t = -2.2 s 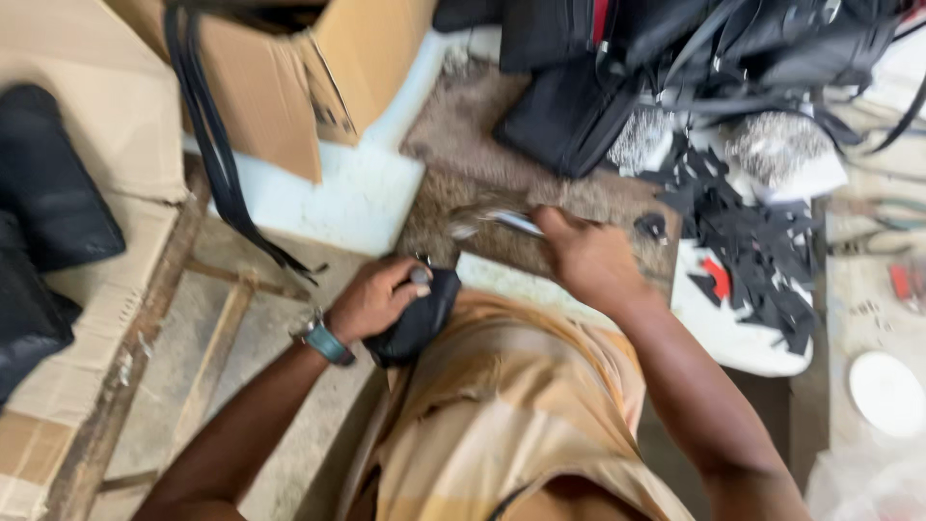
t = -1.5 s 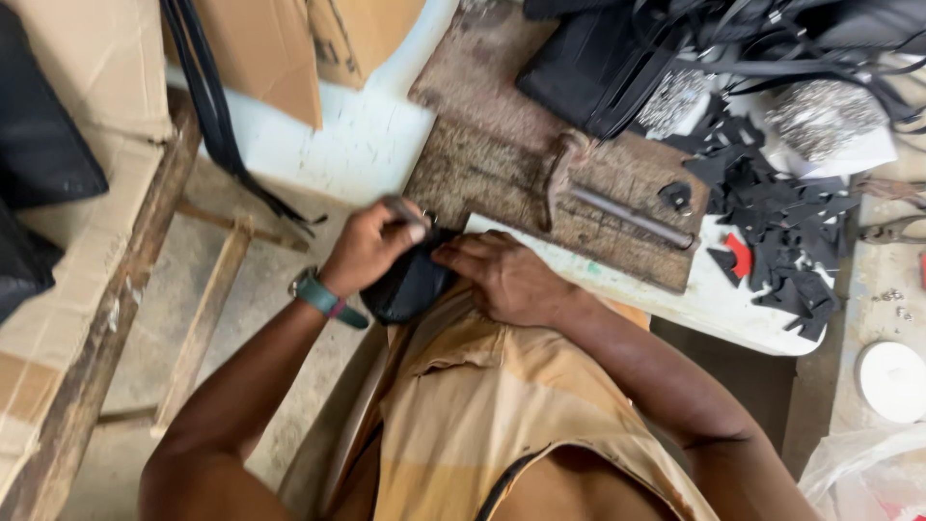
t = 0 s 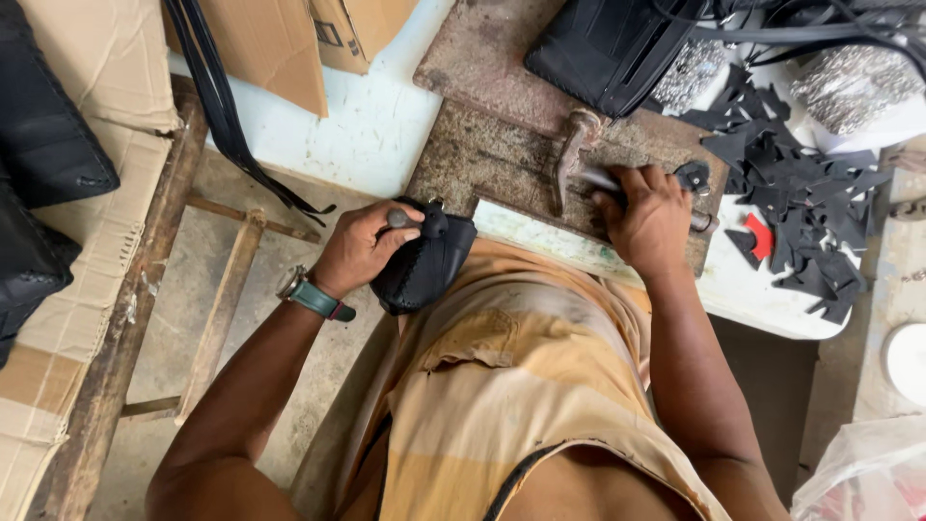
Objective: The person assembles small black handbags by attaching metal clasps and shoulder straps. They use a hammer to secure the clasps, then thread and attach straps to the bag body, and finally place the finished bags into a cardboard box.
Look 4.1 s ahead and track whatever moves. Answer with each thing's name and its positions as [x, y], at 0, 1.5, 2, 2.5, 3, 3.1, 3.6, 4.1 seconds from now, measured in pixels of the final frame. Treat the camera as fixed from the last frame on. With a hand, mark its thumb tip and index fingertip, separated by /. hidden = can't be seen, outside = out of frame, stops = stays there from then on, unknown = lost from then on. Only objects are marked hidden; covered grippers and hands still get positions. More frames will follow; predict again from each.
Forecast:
metal claw hammer: [596, 177] [615, 186] [637, 194] stops
small metal punch: [396, 219] [402, 215] [386, 138] [389, 77] [392, 86] stops
black handbag with red lining and clasps: [425, 260] [422, 261] [399, 290] [390, 255] hidden hidden hidden hidden
left hand: [415, 233]/[415, 217] [412, 229]/[412, 216] [393, 157]/[380, 163] [397, 96]/[378, 102] [324, 122]/[325, 112] [311, 128]/[309, 116] [366, 136]/[359, 129] [521, 92]/[500, 52]
right hand: [603, 197]/[617, 168] [592, 213]/[594, 171] [450, 286]/[420, 272] [440, 294]/[419, 256] [461, 223]/[449, 195] [464, 208]/[453, 173] [475, 199]/[465, 135] [543, 186]/[545, 137]

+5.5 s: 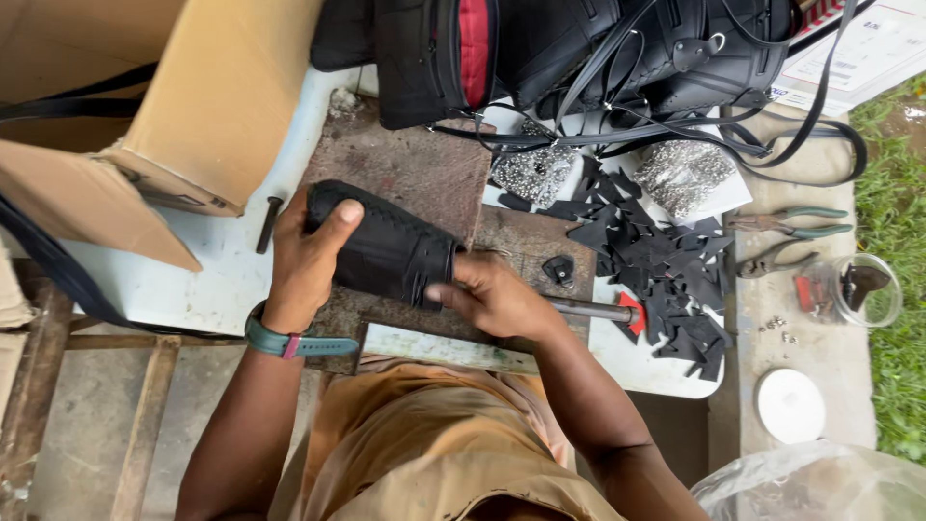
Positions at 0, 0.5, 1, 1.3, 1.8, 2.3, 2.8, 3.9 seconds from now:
black zippered handbag: [383, 246] [399, 271] [444, 266] [437, 251] [399, 259] [401, 271] [389, 268] [418, 259]
left hand: [352, 213]/[342, 199] [371, 251]/[352, 218] [441, 233]/[417, 199] [420, 259]/[377, 223] [391, 271]/[349, 233] [379, 287]/[343, 244] [372, 294]/[336, 248] [438, 318]/[369, 268]
right hand: [445, 299]/[428, 275] [620, 232]/[618, 217] [504, 277]/[479, 206] [500, 242]/[464, 188] [471, 258]/[430, 214] [485, 259]/[456, 227] [483, 266]/[448, 231] [506, 230]/[473, 208]

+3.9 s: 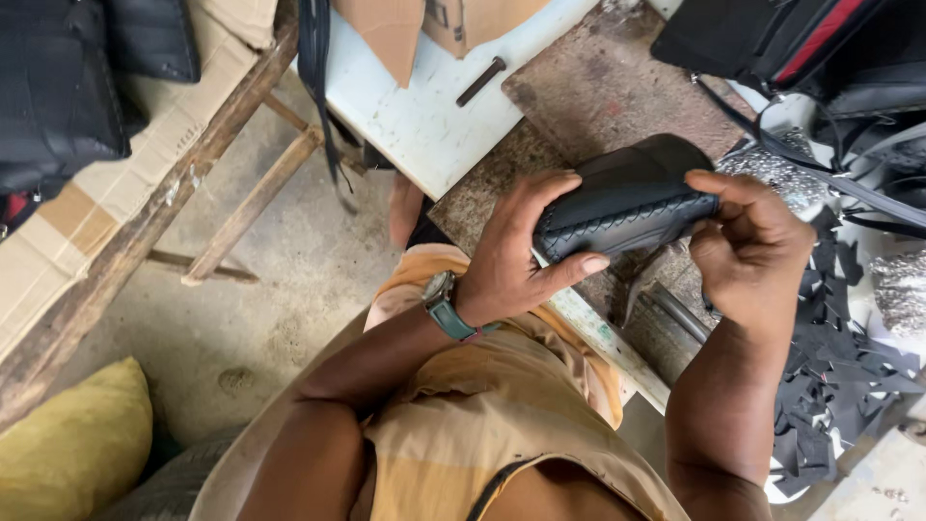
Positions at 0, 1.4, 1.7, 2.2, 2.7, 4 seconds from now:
black handbag with red lining and clasps: hidden hidden hidden hidden [388, 234] [407, 238]
black zippered handbag: [625, 200] [724, 171] [705, 149] [480, 187] [475, 137] [449, 163]
left hand: [599, 265]/[572, 179] [395, 133]/[391, 103] [403, 156]/[411, 132] [446, 180]/[459, 153] [404, 204]/[402, 204] [414, 253]/[408, 248]
right hand: [708, 227]/[698, 185] [829, 169]/[799, 137] [839, 155]/[803, 111] [485, 111]/[473, 99] [399, 142]/[391, 111] [442, 116]/[416, 82]

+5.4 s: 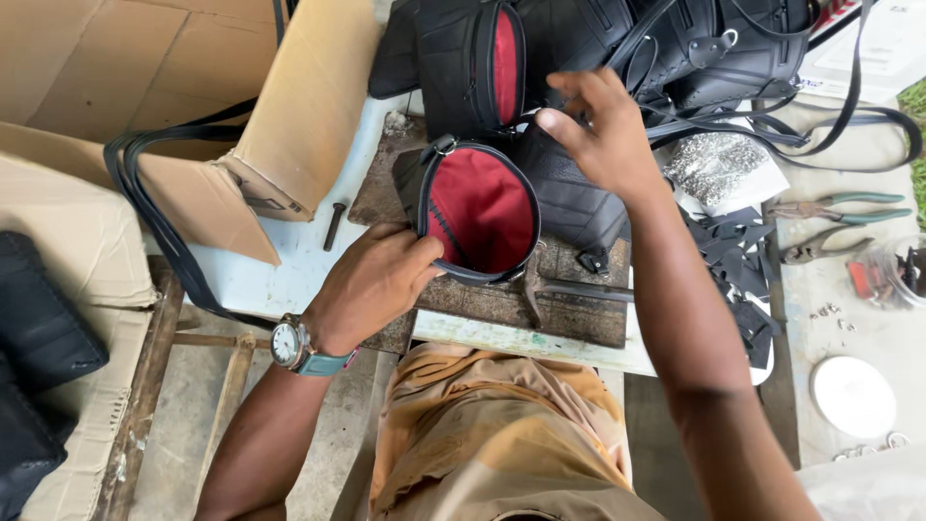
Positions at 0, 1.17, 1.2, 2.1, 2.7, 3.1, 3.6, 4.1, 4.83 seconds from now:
black handbag with red lining and clasps: [470, 210] [451, 257] [454, 259] [418, 269] [404, 285] [425, 275] [473, 289] [461, 292] [461, 292]
black zippered handbag: [576, 195] [576, 195] [576, 195] [563, 174] [411, 137] [399, 145] stops
black shoulder strap: hidden hidden hidden hidden hidden hidden hidden [174, 217] [297, 230]
left hand: [438, 273]/[430, 260] [390, 214]/[421, 211] [391, 215]/[421, 213] [329, 240]/[332, 246] [322, 261]/[327, 264] [478, 365]/[462, 341] [466, 296]/[435, 249] [199, 216]/[164, 210] [271, 206]/[276, 194]
right hand: [541, 131]/[552, 87] [575, 260]/[524, 224] [556, 274]/[521, 227] [573, 168]/[615, 109] [425, 148]/[434, 88] [554, 245]/[517, 222] [528, 268]/[536, 232] [497, 265]/[498, 231] [369, 273]/[352, 243]

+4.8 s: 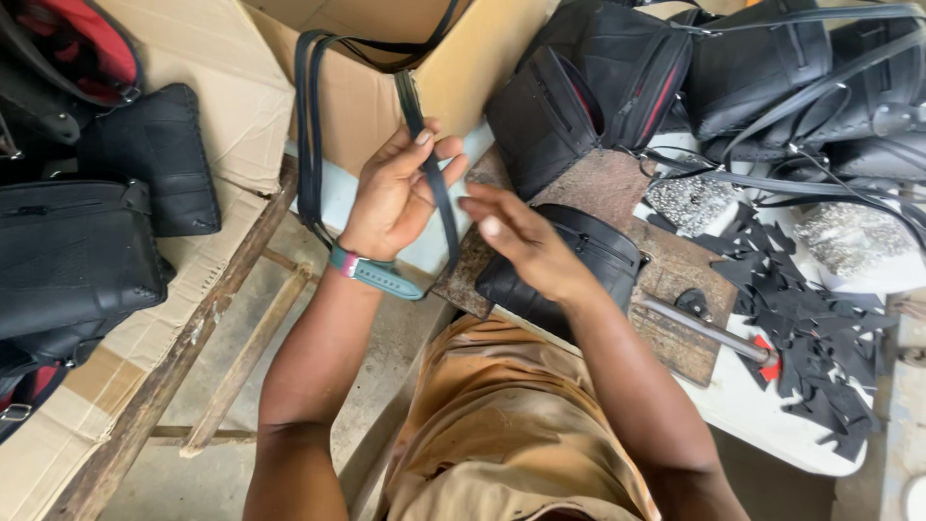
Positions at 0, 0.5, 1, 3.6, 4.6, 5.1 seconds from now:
black shoulder strap: [431, 166] [465, 186] [495, 153] hidden [540, 158] [567, 139]
left hand: [419, 136]/[426, 127] [434, 100]/[473, 96] [461, 104]/[495, 82] unknown
right hand: [489, 226]/[476, 196] [498, 248]/[498, 221] [532, 236]/[512, 243] [825, 166]/[766, 134] [726, 401]/[736, 385] [572, 165]/[561, 160]

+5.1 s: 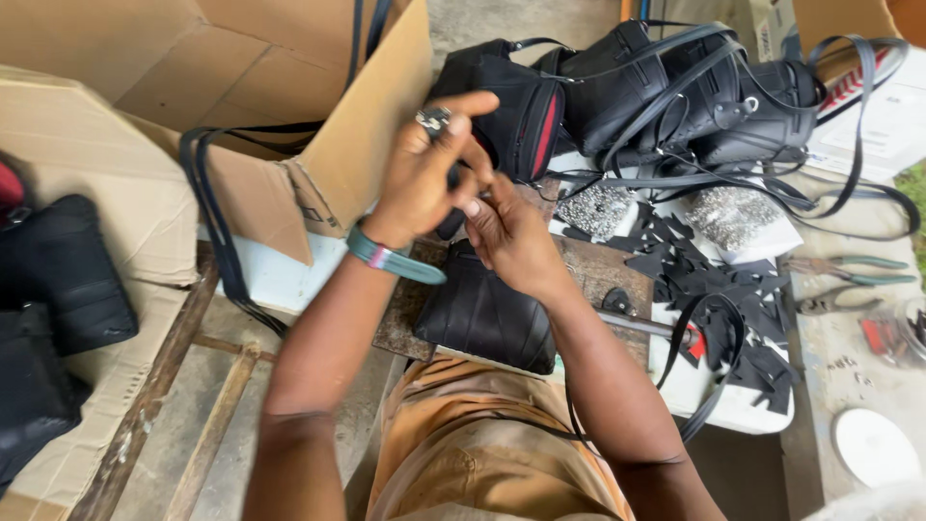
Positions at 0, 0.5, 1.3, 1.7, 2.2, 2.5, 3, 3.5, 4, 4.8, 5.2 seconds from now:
black handbag with red lining and clasps: [488, 311] [488, 311] [488, 311] [488, 311] [488, 311] [491, 312] [528, 299] [536, 278] [515, 268] [515, 270] [522, 305]
black shoulder strap: [460, 181] [425, 178] [400, 160] [473, 223] [543, 249] [370, 152] [383, 158] [380, 159] [367, 167] [383, 162] [388, 167]
right hand: [471, 202]/[463, 199] [583, 263]/[576, 276] [568, 248]/[566, 247] [609, 279]/[604, 285] [563, 265]/[561, 261] [551, 308]/[564, 278] [606, 283]/[636, 208] [518, 352]/[533, 278] [524, 315]/[534, 273] [525, 369]/[516, 314] [549, 345]/[562, 274]

